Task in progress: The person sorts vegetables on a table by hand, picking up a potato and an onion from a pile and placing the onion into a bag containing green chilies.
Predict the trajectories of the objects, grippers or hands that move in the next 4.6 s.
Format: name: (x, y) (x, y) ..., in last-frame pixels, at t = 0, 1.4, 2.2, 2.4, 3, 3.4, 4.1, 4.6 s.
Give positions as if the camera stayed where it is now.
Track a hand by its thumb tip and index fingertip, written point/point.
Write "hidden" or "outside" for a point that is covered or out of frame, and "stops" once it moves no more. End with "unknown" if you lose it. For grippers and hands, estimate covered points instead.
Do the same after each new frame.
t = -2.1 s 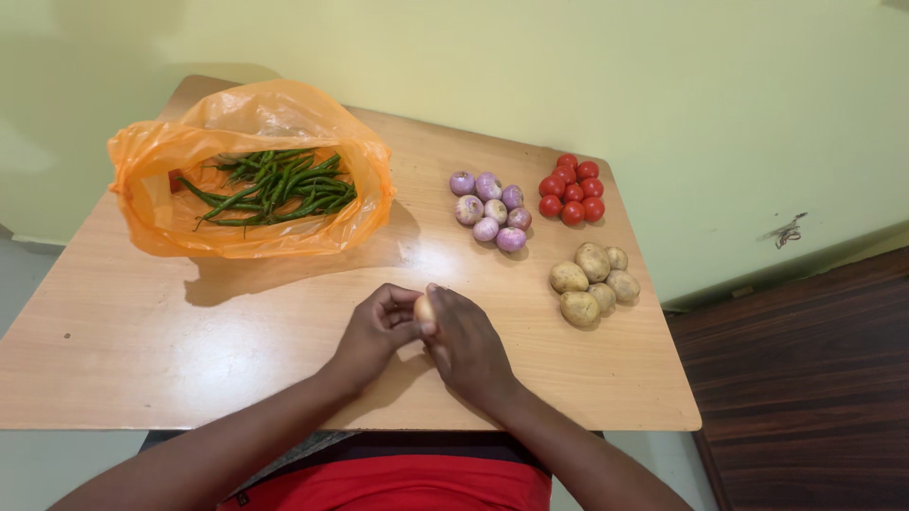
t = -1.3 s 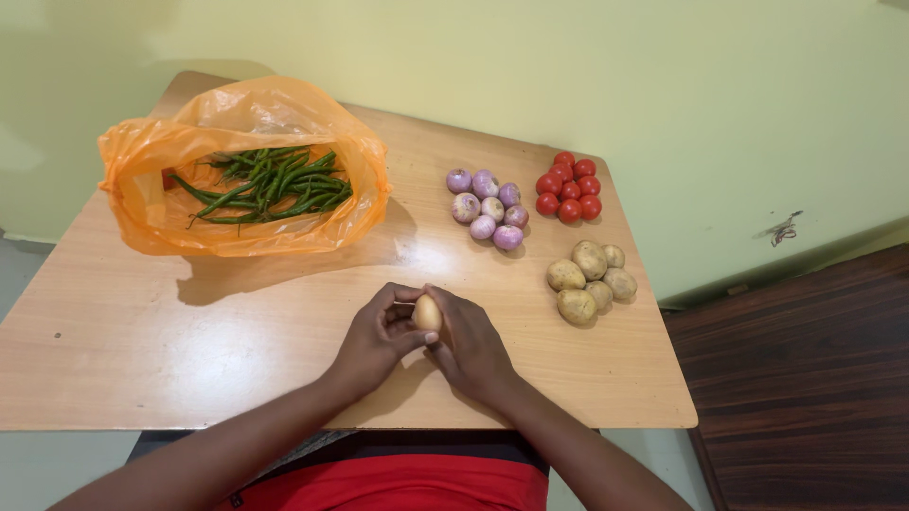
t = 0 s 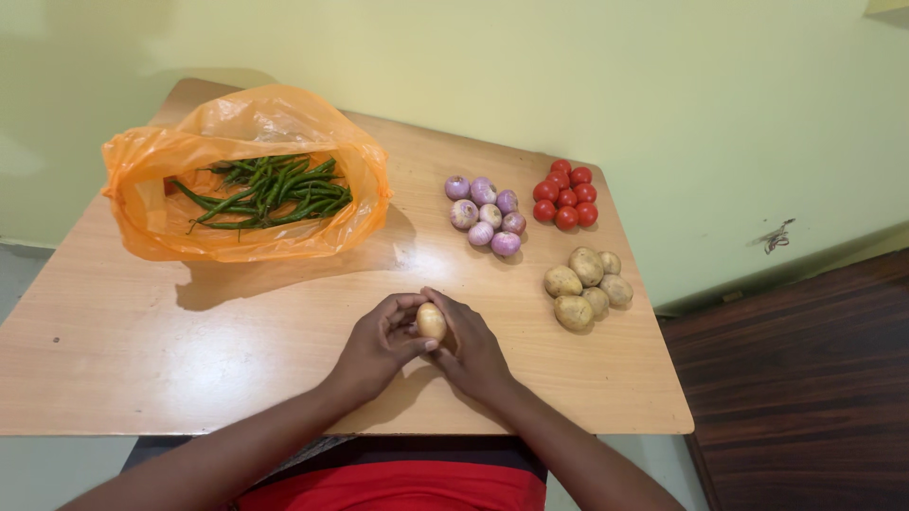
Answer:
small pale yellow-brown onion: (430, 322) (427, 320) (420, 310) (415, 313) (417, 315) (422, 318) (413, 313) (425, 319)
left hand: (431, 339)/(429, 303) (416, 319)/(424, 304) (407, 309)/(421, 301) (411, 316)/(415, 302) (422, 327)/(417, 303) (415, 317)/(422, 306) (408, 315)/(416, 304) (416, 321)/(426, 311)
right hand: (424, 350)/(430, 289) (427, 347)/(432, 292) (425, 334)/(430, 308) (417, 339)/(424, 299) (421, 345)/(425, 295) (417, 346)/(429, 300) (417, 340)/(420, 306) (431, 342)/(432, 292)

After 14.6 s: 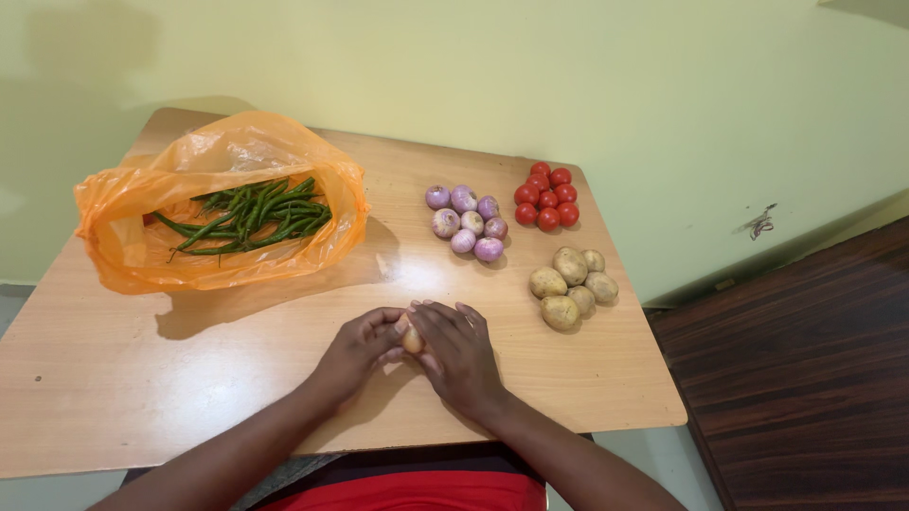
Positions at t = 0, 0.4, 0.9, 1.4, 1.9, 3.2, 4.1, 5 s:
left hand: (401, 323)/(410, 315) (414, 345)/(409, 314) (407, 337)/(410, 319) (404, 333)/(410, 315) (404, 331)/(412, 321) (401, 333)/(409, 318) (405, 334)/(411, 316) (406, 344)/(407, 318)

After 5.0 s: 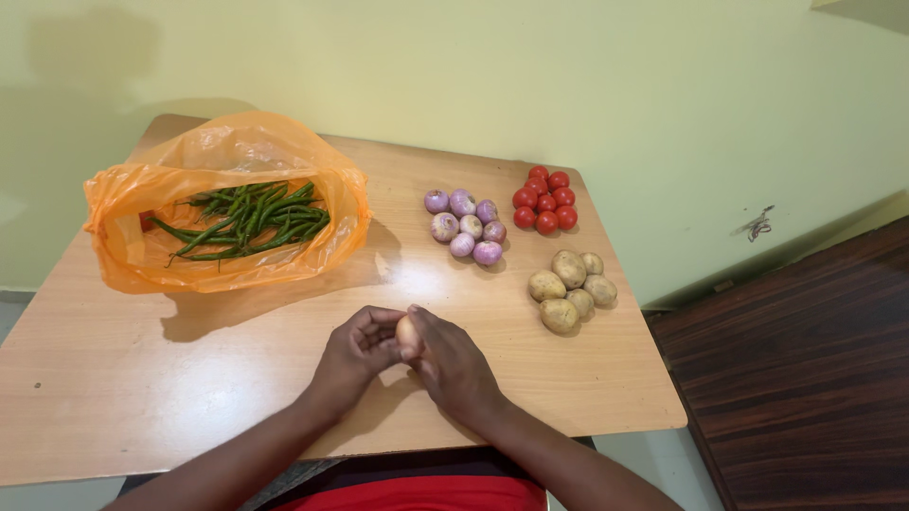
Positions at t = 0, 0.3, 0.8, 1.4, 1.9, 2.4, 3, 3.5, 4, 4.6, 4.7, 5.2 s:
left hand: (407, 347)/(407, 322) (403, 336)/(414, 326) (412, 352)/(405, 320) (411, 348)/(410, 320) (411, 353)/(405, 319) (399, 335)/(404, 314) (396, 330)/(400, 316) (403, 338)/(407, 320) (405, 338)/(407, 319) (407, 343)/(404, 319) (402, 334)/(407, 323) (408, 340)/(408, 323)

